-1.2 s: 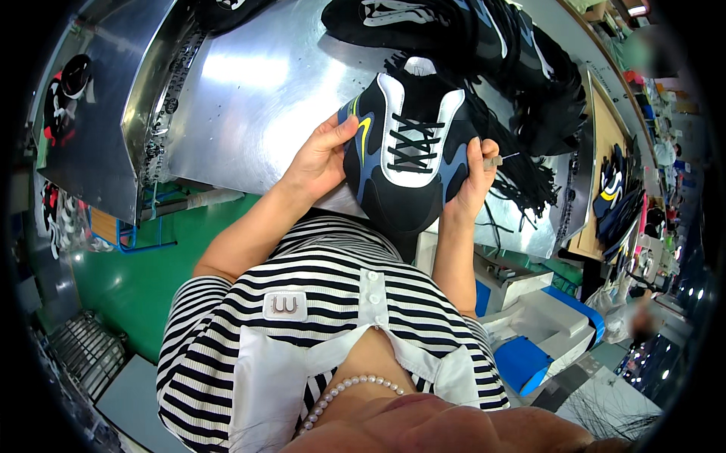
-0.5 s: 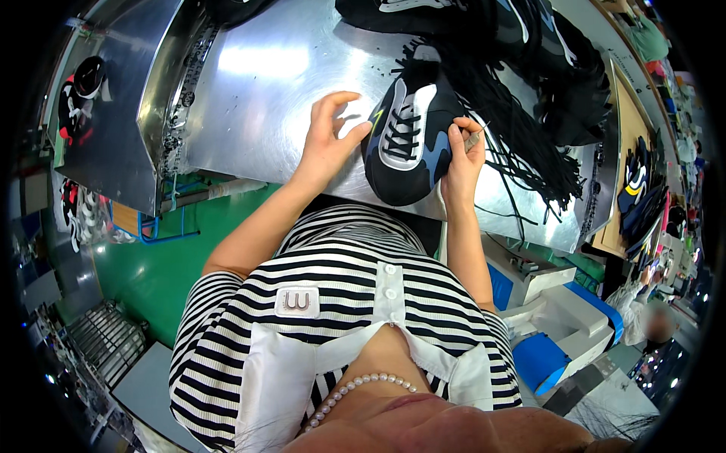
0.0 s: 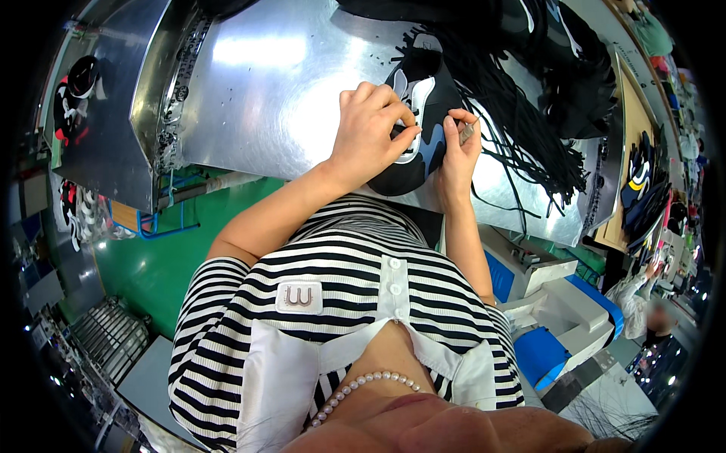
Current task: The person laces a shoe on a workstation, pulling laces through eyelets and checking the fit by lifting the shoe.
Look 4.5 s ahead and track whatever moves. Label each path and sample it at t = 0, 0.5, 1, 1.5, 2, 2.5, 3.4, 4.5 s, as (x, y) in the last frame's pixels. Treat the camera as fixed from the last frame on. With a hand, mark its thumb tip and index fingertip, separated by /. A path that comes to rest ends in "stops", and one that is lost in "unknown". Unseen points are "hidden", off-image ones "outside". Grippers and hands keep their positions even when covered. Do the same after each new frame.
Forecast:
laced black and blue shoe upper: (415, 127) (405, 123) (410, 123) (405, 136) (414, 148) (408, 156) (377, 146) (385, 161)
small metal lacing hook: (466, 133) (466, 126) (492, 134) (467, 140) (470, 143) (481, 149) (464, 168) (431, 177)
left hand: (414, 133)/(406, 125) (375, 112)/(363, 85) (366, 101)/(384, 90) (382, 134)/(389, 102) (397, 142)/(398, 124) (373, 155)/(365, 148) (365, 135)/(380, 124) (386, 136)/(395, 128)
right hand: (447, 119)/(450, 114) (445, 116)/(446, 110) (475, 118)/(480, 110) (447, 129)/(445, 122) (452, 129)/(451, 122) (460, 135)/(461, 127) (432, 149)/(434, 134) (399, 168)/(407, 157)

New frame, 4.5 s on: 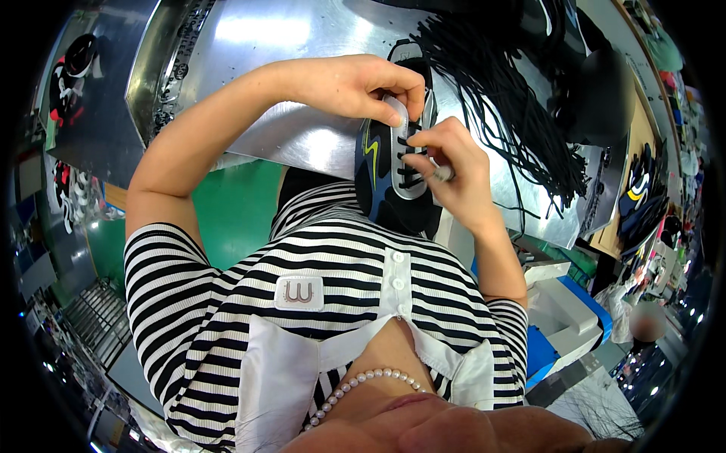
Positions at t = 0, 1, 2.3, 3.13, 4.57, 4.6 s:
laced black and blue shoe upper: (398, 153) (421, 148) outside outside stops
unlaced black shoe upper: outside outside outside outside (380, 62) (380, 62)
small metal lacing hook: (441, 171) (463, 161) (484, 156) (532, 125) (584, 164) (590, 169)
bundle of black shoelaces: (507, 108) (507, 108) (507, 108) (515, 99) (531, 114) (530, 113)
left hand: (398, 126)/(407, 118) (406, 125)/(411, 118) outside outside (491, 93)/(518, 80) (490, 92)/(517, 80)
right hand: (408, 159)/(417, 149) (472, 129)/(462, 135) (475, 146)/(478, 137) (512, 114)/(506, 110) (576, 160)/(575, 157) (583, 163)/(582, 158)

